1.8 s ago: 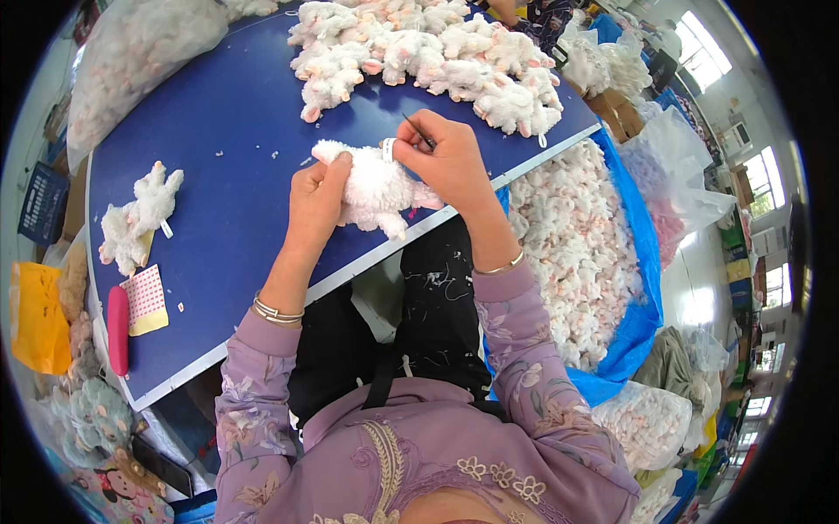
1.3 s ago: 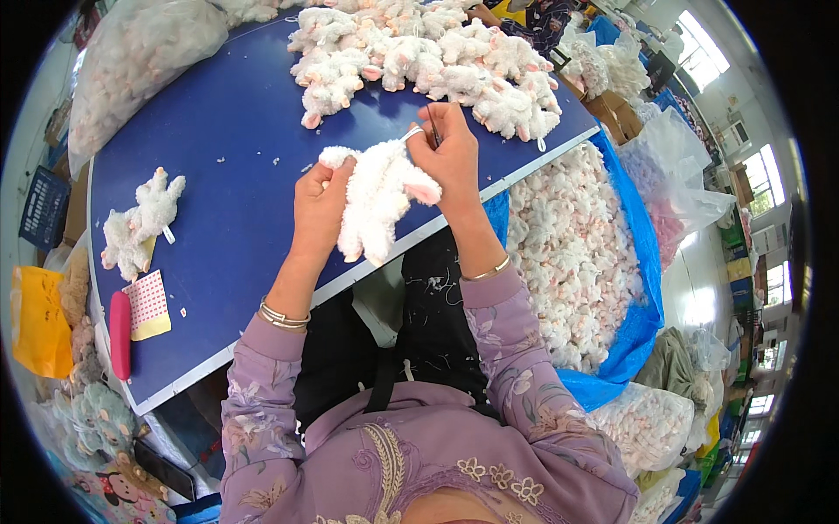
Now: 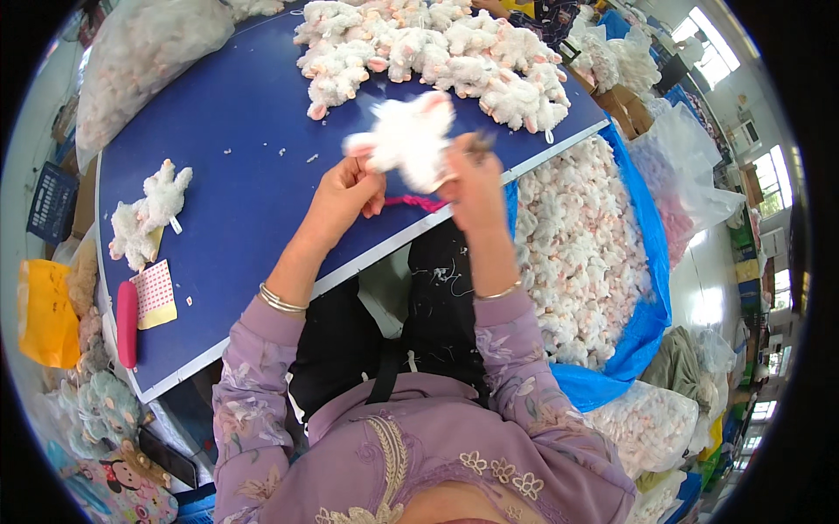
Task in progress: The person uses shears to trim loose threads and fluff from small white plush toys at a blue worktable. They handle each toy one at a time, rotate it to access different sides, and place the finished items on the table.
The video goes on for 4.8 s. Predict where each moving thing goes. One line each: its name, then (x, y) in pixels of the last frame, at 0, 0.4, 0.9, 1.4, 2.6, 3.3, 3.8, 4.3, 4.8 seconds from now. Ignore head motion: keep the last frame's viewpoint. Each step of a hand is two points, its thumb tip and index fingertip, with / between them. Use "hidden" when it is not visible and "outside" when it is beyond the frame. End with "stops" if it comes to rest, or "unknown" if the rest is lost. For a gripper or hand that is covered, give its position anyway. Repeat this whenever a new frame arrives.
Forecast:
metal thread shears with pink cord: (477, 148) (534, 151) (492, 139) (430, 166) (443, 149) (435, 140) (417, 171) (398, 184) (393, 182)
white plush toy: (409, 139) (663, 185) hidden hidden hidden hidden hidden hidden hidden
white plush toy: (334, 84) (343, 69) (302, 77) (352, 146) (383, 174) (338, 154) (345, 144) (337, 147) (337, 146)
left hand: (380, 171)/(378, 178) (340, 108)/(334, 93) (288, 95)/(283, 94) (346, 167)/(357, 159) (388, 200)/(388, 196) (307, 139)/(332, 143) (344, 150)/(351, 141) (339, 141)/(354, 134) (337, 140)/(352, 131)
right hand: (459, 145)/(460, 153) (524, 145)/(512, 151) (473, 128)/(456, 135) (411, 159)/(392, 170) (410, 157)/(404, 141) (407, 140)/(396, 140) (371, 178)/(378, 164) (361, 193)/(373, 186) (363, 189)/(368, 174)

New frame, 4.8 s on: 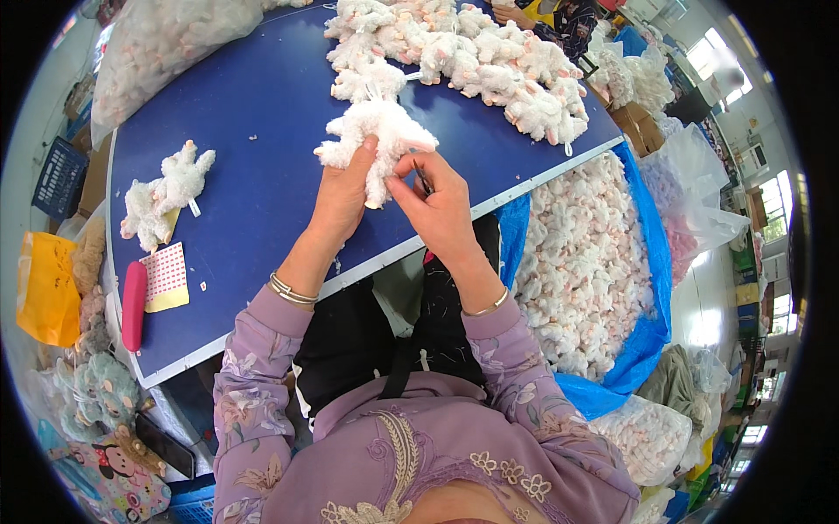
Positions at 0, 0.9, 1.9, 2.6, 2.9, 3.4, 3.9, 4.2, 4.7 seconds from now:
metal thread shears with pink cord: (422, 181) (437, 167) (434, 186) (420, 173) (432, 170) (440, 156) (410, 182) (449, 183) (398, 177)
white plush toy: (378, 140) (392, 151) (380, 158) (377, 155) (378, 154) (378, 153) (378, 164) (362, 155) (374, 156)
left hand: (369, 135)/(383, 127) (373, 136)/(379, 134) (372, 142)/(372, 131) (365, 139)/(366, 130) (365, 139)/(368, 126) (367, 139)/(365, 129) (370, 141)/(378, 137) (346, 127)/(355, 121) (359, 135)/(362, 130)
right hand: (392, 186)/(398, 171) (416, 172)/(418, 158) (412, 193)/(422, 185) (394, 174)/(399, 163) (402, 179)/(408, 176) (410, 165)/(415, 164) (399, 187)/(398, 173) (429, 182)/(432, 180) (391, 185)/(409, 197)

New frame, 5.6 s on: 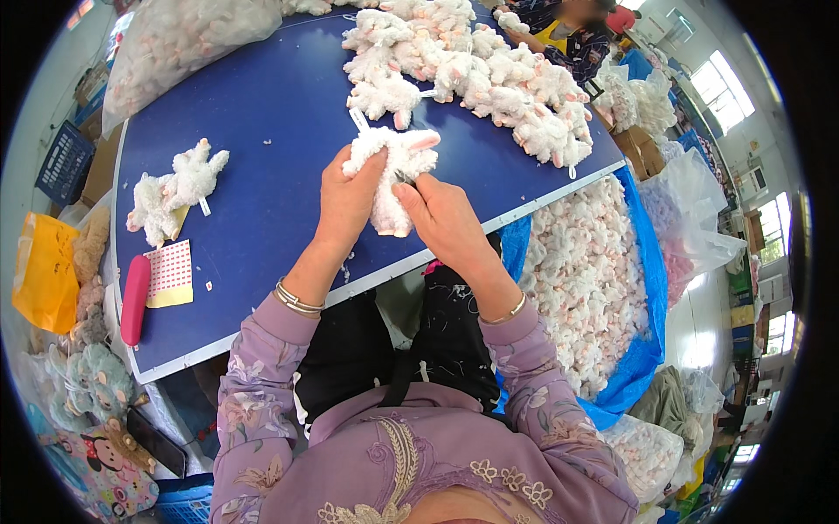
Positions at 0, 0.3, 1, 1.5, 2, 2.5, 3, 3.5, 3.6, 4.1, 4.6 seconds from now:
metal thread shears with pink cord: (408, 183) (471, 168) (434, 180) (449, 174) (474, 185) (413, 190) (413, 186) (472, 161) (456, 179) (496, 176) (508, 177)
left hand: (382, 152)/(383, 148) (386, 151)/(386, 148) (380, 153)/(374, 157) (379, 153)/(377, 152) (373, 149)/(372, 145) (375, 150)/(372, 151) (377, 152)/(373, 154) (381, 152)/(378, 153) (383, 153)/(380, 152) (389, 172)/(353, 142) (246, 298)/(210, 272)
right hand: (399, 189)/(417, 201) (450, 177)/(441, 191) (410, 180)/(419, 178) (423, 183)/(422, 188) (457, 190)/(453, 206) (413, 198)/(424, 208) (414, 193)/(425, 203) (451, 174)/(443, 181) (427, 182)/(431, 180) (486, 168)/(478, 182) (487, 176)/(478, 185)

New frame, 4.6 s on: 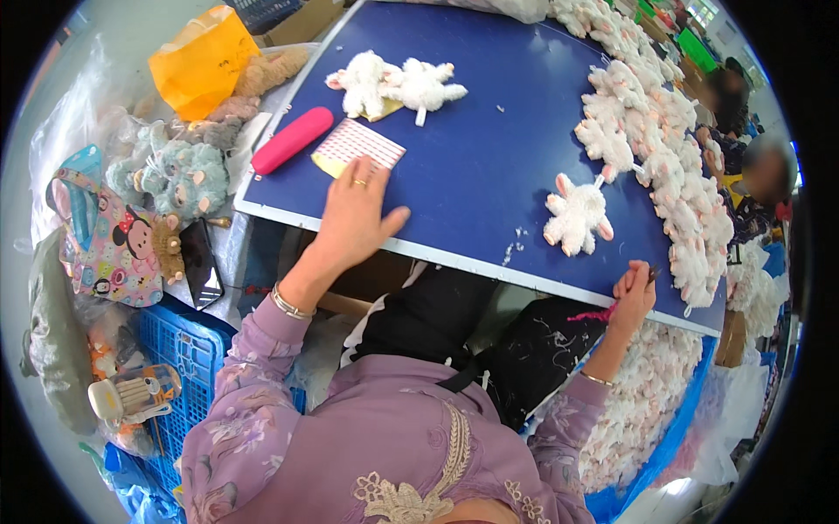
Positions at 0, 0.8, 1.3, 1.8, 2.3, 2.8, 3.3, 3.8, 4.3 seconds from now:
metal thread shears with pink cord: (652, 276) (550, 246) (558, 236) (566, 225) (594, 253) (587, 265) (584, 273) (629, 281) (616, 260)
yellow sheet of red arrow stickers: (358, 152) (487, 220) (487, 230) (520, 191) (542, 190) (553, 202) (552, 207) (445, 173) (445, 173)
left hand: (401, 213)/(385, 169) (476, 211)/(476, 194) (477, 213)/(503, 194) (479, 205)/(479, 194) (532, 222)/(538, 221) (541, 225)/(542, 213) (538, 231)/(539, 220) (463, 172)/(452, 132) (574, 226)/(565, 212)
right hand: (638, 264)/(627, 266) (528, 242)/(541, 229) (505, 224)/(522, 202) (526, 224)/(529, 218) (566, 240)/(564, 243) (558, 250)/(566, 235) (558, 259)/(564, 256) (607, 265)/(606, 261) (601, 247)/(603, 236)

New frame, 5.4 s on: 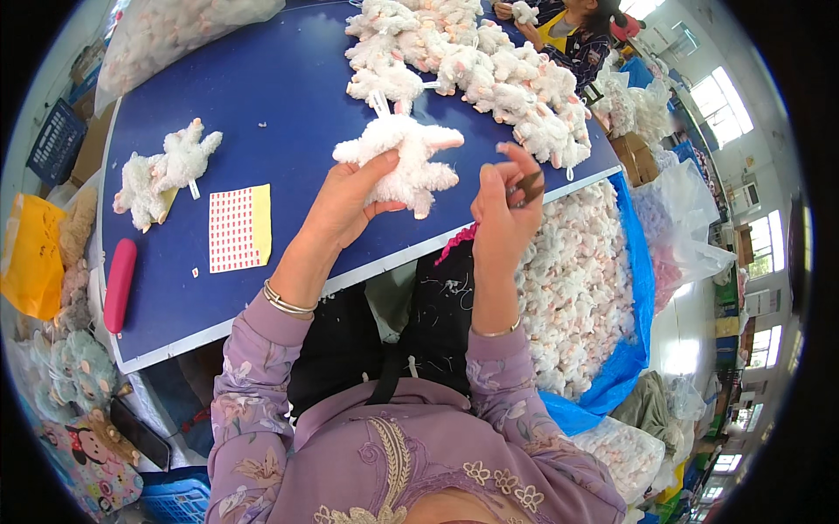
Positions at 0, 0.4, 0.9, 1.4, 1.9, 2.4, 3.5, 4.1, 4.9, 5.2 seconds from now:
metal thread shears with pink cord: (526, 189) (448, 193) (443, 185) (440, 181) (472, 180) (451, 191) (477, 198) (456, 179) (430, 117) (479, 139)
white plush toy: (400, 159) (394, 151) (390, 149) (391, 150) (396, 159) (402, 168) (157, 139) (138, 186) stops
white plush toy: (385, 84) (385, 84) (385, 84) (385, 84) (385, 84) (385, 84) (385, 84) (385, 84) (399, 102) (417, 163)
yellow sheet of red arrow stickers: (240, 228) (240, 228) (240, 228) (240, 228) (240, 228) (240, 228) (240, 228) (240, 228) (178, 248) (184, 244)
left hand: (393, 151)/(405, 147) (384, 143)/(397, 143) (384, 143)/(396, 144) (385, 145)/(397, 144) (385, 148)/(399, 147) (409, 183)/(406, 165) (136, 128)/(152, 137) (231, 132)/(218, 107) (246, 214)/(223, 173) (384, 142)/(382, 126)
right hand: (470, 175)/(490, 154) (410, 192)/(407, 183) (406, 181)/(407, 173) (407, 177)/(409, 174) (435, 176)/(447, 176) (424, 189)/(423, 182) (452, 193)/(449, 196) (433, 176)/(434, 188) (417, 112)/(417, 118) (454, 140)/(454, 144)

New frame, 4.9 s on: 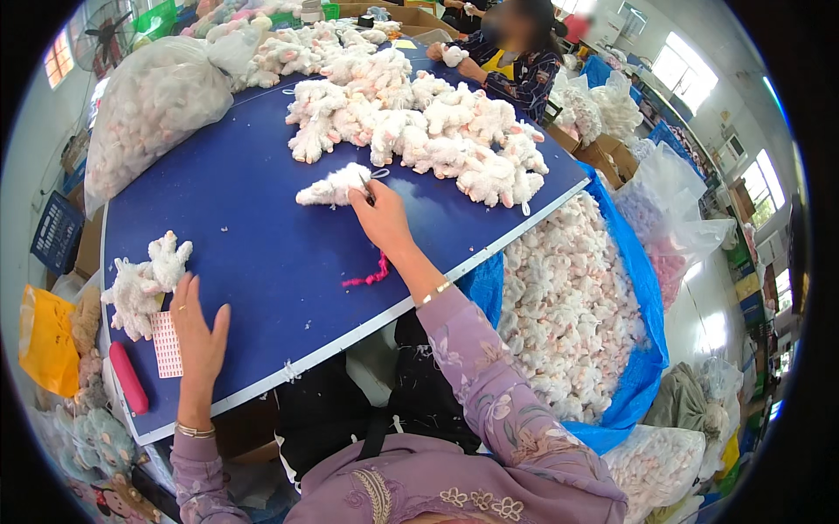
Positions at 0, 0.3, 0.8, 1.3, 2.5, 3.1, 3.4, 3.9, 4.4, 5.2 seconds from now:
metal thread shears with pink cord: (368, 194) (404, 211) (420, 215) (398, 241) (382, 262) (389, 263) (394, 253) (391, 259) (397, 252) (406, 242)
white plush toy: (336, 187) (350, 248) (355, 246) (345, 236) (337, 237) (337, 235) (337, 238) (337, 238) (332, 232) (343, 242)
left hand: (223, 311)/(197, 278) (319, 234)/(320, 216) (321, 233)/(332, 227) (306, 222)/(319, 212) (329, 231)/(335, 221) stops
right hand: (354, 193)/(358, 197) (379, 219)/(382, 222) (398, 215)/(394, 221) (374, 241)/(373, 237) (355, 265)/(362, 258) (364, 260)/(367, 256) (370, 254)/(369, 260) (369, 253)/(369, 257) (383, 280)/(389, 280) (383, 240)/(384, 249)

